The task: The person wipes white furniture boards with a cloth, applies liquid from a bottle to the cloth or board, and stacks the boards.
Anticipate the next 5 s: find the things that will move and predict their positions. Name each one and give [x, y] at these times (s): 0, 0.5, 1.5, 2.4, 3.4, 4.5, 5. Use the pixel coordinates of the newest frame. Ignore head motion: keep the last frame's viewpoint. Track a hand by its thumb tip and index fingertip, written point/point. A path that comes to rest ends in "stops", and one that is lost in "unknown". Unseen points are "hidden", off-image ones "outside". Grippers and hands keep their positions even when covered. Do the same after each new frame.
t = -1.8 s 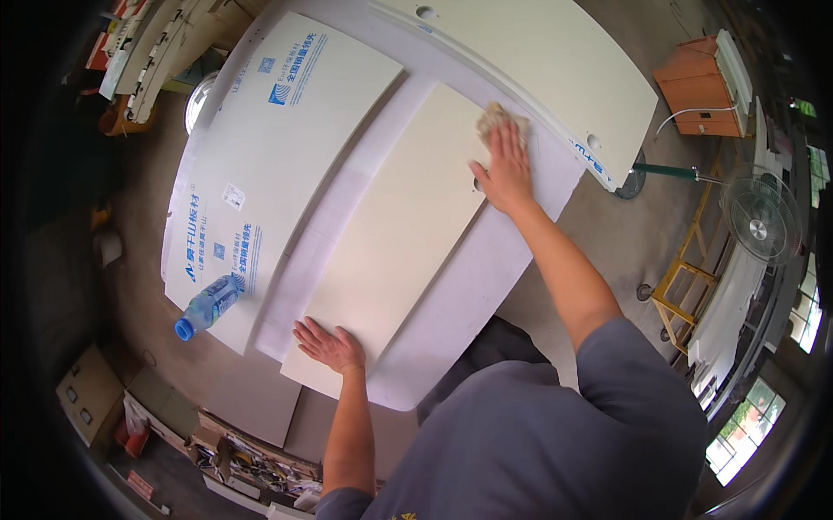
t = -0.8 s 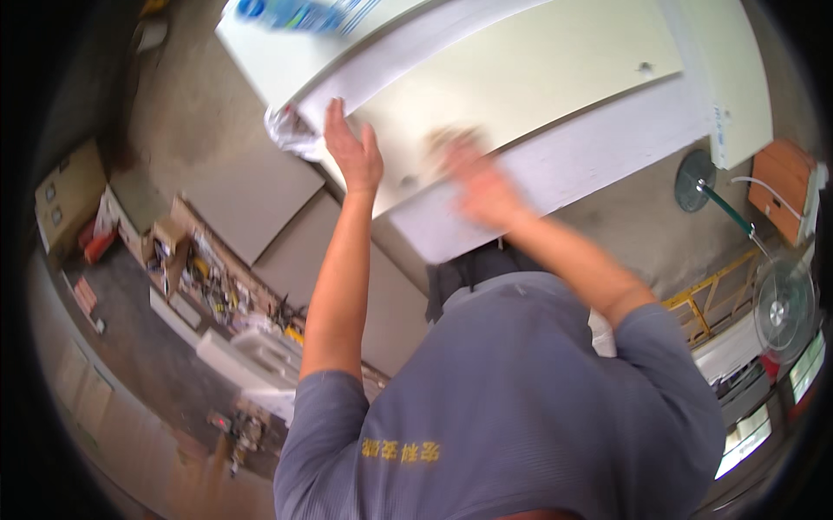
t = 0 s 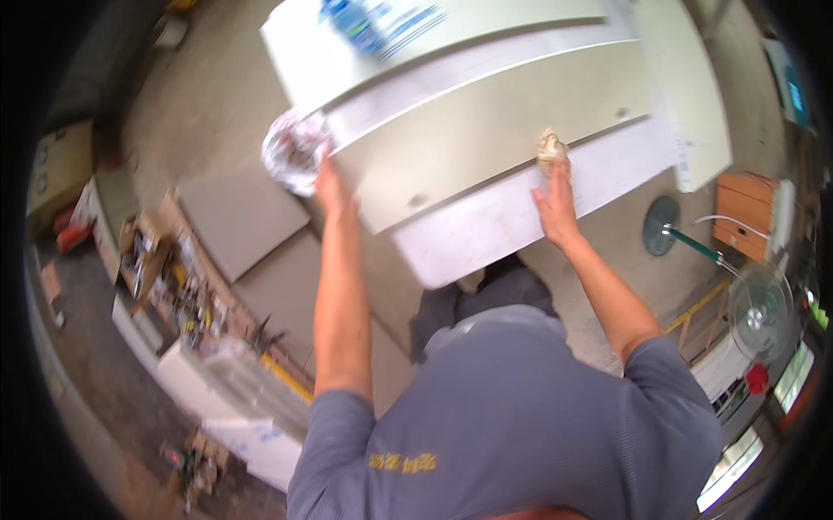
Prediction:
beige cloth: [551, 149] [625, 166] [536, 118] [640, 134] [626, 118] [414, 258] [647, 170]
narrow white board: [495, 130] [538, 190] [528, 175] [533, 169] [503, 186] [475, 189] [503, 184]
left hand: [322, 155]/[328, 151] [368, 276]/[354, 261] [418, 193]/[389, 169] [421, 189]/[390, 165] [380, 250]/[352, 240] [348, 263]/[383, 253] [382, 250]/[381, 246]
right hand: [534, 190]/[557, 159] [597, 190]/[621, 164] [526, 134]/[545, 104] [622, 130]/[649, 125] [596, 124]/[624, 111] [419, 292]/[405, 262] [626, 176]/[648, 163]

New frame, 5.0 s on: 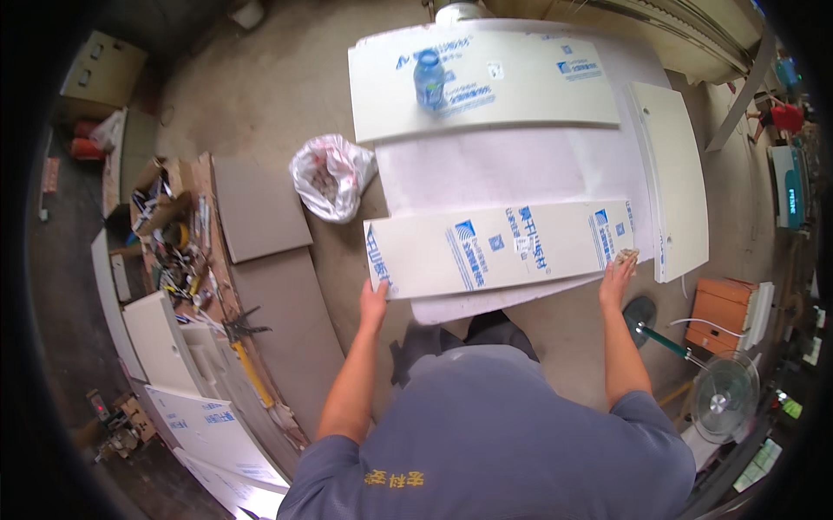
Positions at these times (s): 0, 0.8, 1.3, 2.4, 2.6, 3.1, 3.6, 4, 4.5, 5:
beige cloth: [627, 260] [598, 210] stops
narrow white board: [505, 247] [417, 177] stops
plastic bottle with blue label: [431, 81] [452, 104] [473, 176] stops
long wide white board: [488, 81] [500, 79] [483, 87] [239, 54] hidden [255, 508] outside outside [260, 516] [260, 512]
left hand: [384, 281]/[382, 279] [453, 123]/[436, 108] [461, 200]/[439, 169] [100, 351]/[93, 317] unknown
right hand: [608, 262]/[629, 254] [604, 139]/[618, 134] [601, 124]/[616, 121] [626, 67]/[610, 52] [653, 38]/outside outside outside outside [307, 502]/[285, 507] [307, 490]/[282, 493]

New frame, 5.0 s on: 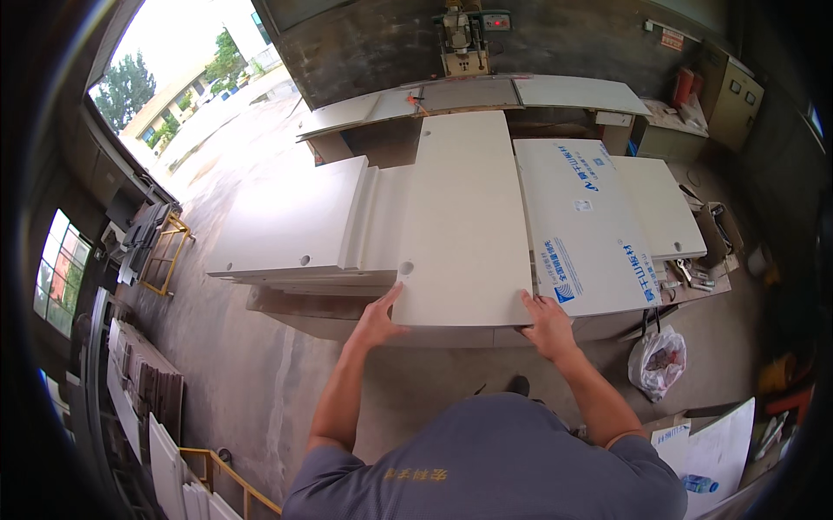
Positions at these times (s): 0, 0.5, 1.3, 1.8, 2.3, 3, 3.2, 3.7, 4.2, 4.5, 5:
long wide white board: [465, 214] [466, 218] [487, 232] [487, 232] [487, 232] [487, 232] [487, 232] [487, 232] hidden hidden hidden
wide white board with blue print: [586, 221] [586, 221] [587, 228] [627, 268] [638, 246] [638, 285] [655, 364] [683, 423] outside hidden hidden
left hand: [408, 332]/[400, 283] [407, 328]/[398, 283] [531, 358]/[532, 346] [547, 321]/[548, 318] [578, 268]/[580, 268] [577, 330]/[576, 322] [587, 412]/[589, 402] [588, 352]/[589, 346] [762, 432]/[761, 443] unknown
right hand: [520, 331]/[527, 293] [522, 329]/[523, 292] [647, 287]/[639, 289] [668, 357]/[658, 352] outside/[528, 519] outside [629, 514]/[625, 503] [664, 477]/[666, 459] unknown

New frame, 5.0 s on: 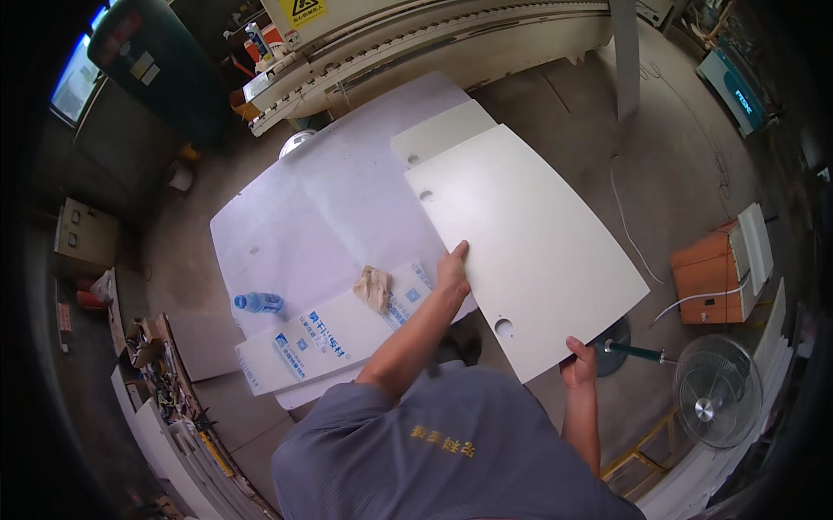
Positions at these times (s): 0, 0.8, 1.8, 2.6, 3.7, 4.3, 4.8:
wide white board with blue print: [527, 247] [482, 192] [521, 214] [521, 214] hidden hidden hidden
left hand: [464, 240]/[469, 240] [457, 231]/[433, 219] [489, 237]/[491, 222] outside [674, 459]/[681, 447] [705, 439]/[713, 426] [696, 447]/[709, 436]
right hand: [569, 341]/[573, 315] [541, 280]/[550, 281] [489, 451]/[484, 452] outside outside outside outside

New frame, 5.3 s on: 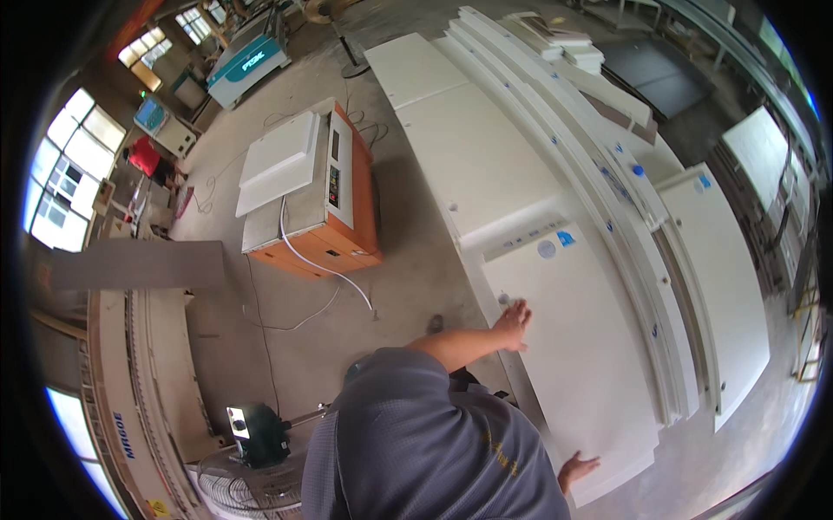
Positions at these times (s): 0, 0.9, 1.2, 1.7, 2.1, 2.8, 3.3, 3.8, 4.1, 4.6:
white board with hinge holes: [475, 156] [482, 144] [462, 128] [470, 132] [458, 108] [402, 44] [406, 53] [416, 61] [430, 72] [438, 78]
white board with hinge holes: [411, 68] [411, 68] [411, 68] [411, 68] [411, 68] [411, 68] [411, 68] [445, 80] [457, 100] [478, 106]
left hand: [523, 349]/[528, 312] [390, 154]/[389, 150] [416, 123]/[417, 114] [437, 114]/[428, 111] [433, 94]/[421, 103] [381, 44]/[374, 52] [391, 46]/[389, 52] [394, 49]/[391, 56] [407, 58]/[405, 65] [412, 69]/[410, 70]
right hand: [579, 453]/[601, 458] [483, 234]/[491, 249] [473, 240]/[482, 256] [474, 270]/[471, 289] [483, 249]/[487, 265] [422, 99]/[411, 113] [405, 96]/[424, 104] [408, 102]/[429, 114] [422, 125]/[445, 143] [449, 140]/[462, 163]

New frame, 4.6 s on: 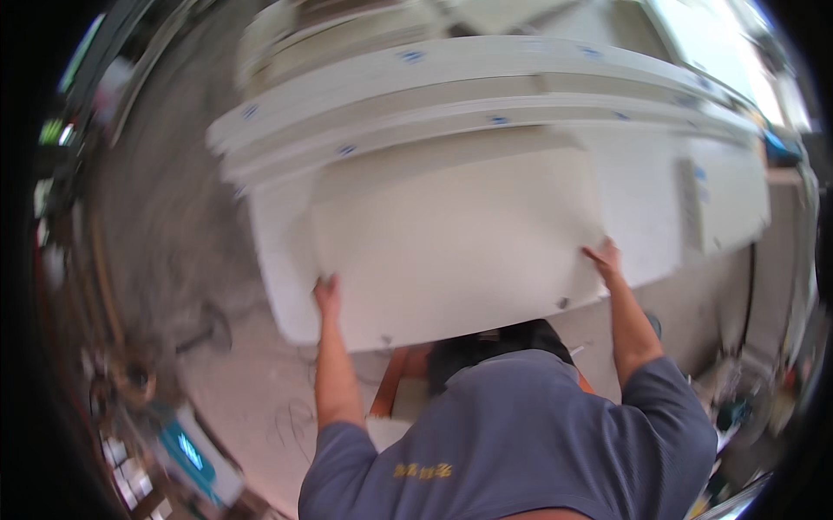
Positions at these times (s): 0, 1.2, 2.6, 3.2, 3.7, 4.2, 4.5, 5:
white board with hinge holes: [456, 240] [511, 227] [511, 227] [511, 227] [511, 227] [511, 227] [511, 227] hidden
white board with hinge holes: [586, 195] [589, 239] hidden hidden hidden hidden hidden hidden
left hand: [337, 274]/[327, 275] [596, 304]/[604, 275] [761, 294]/[760, 291] [766, 255]/[763, 251] [791, 284]/[789, 282] [814, 201]/[813, 197] unknown
right hand: [580, 250]/[600, 239] [612, 331]/[613, 320] [716, 337]/[710, 338] [755, 332]/[752, 333] [784, 315]/[783, 314] [819, 260]/[819, 257] [816, 249]/[815, 252] [817, 256]/[815, 265]

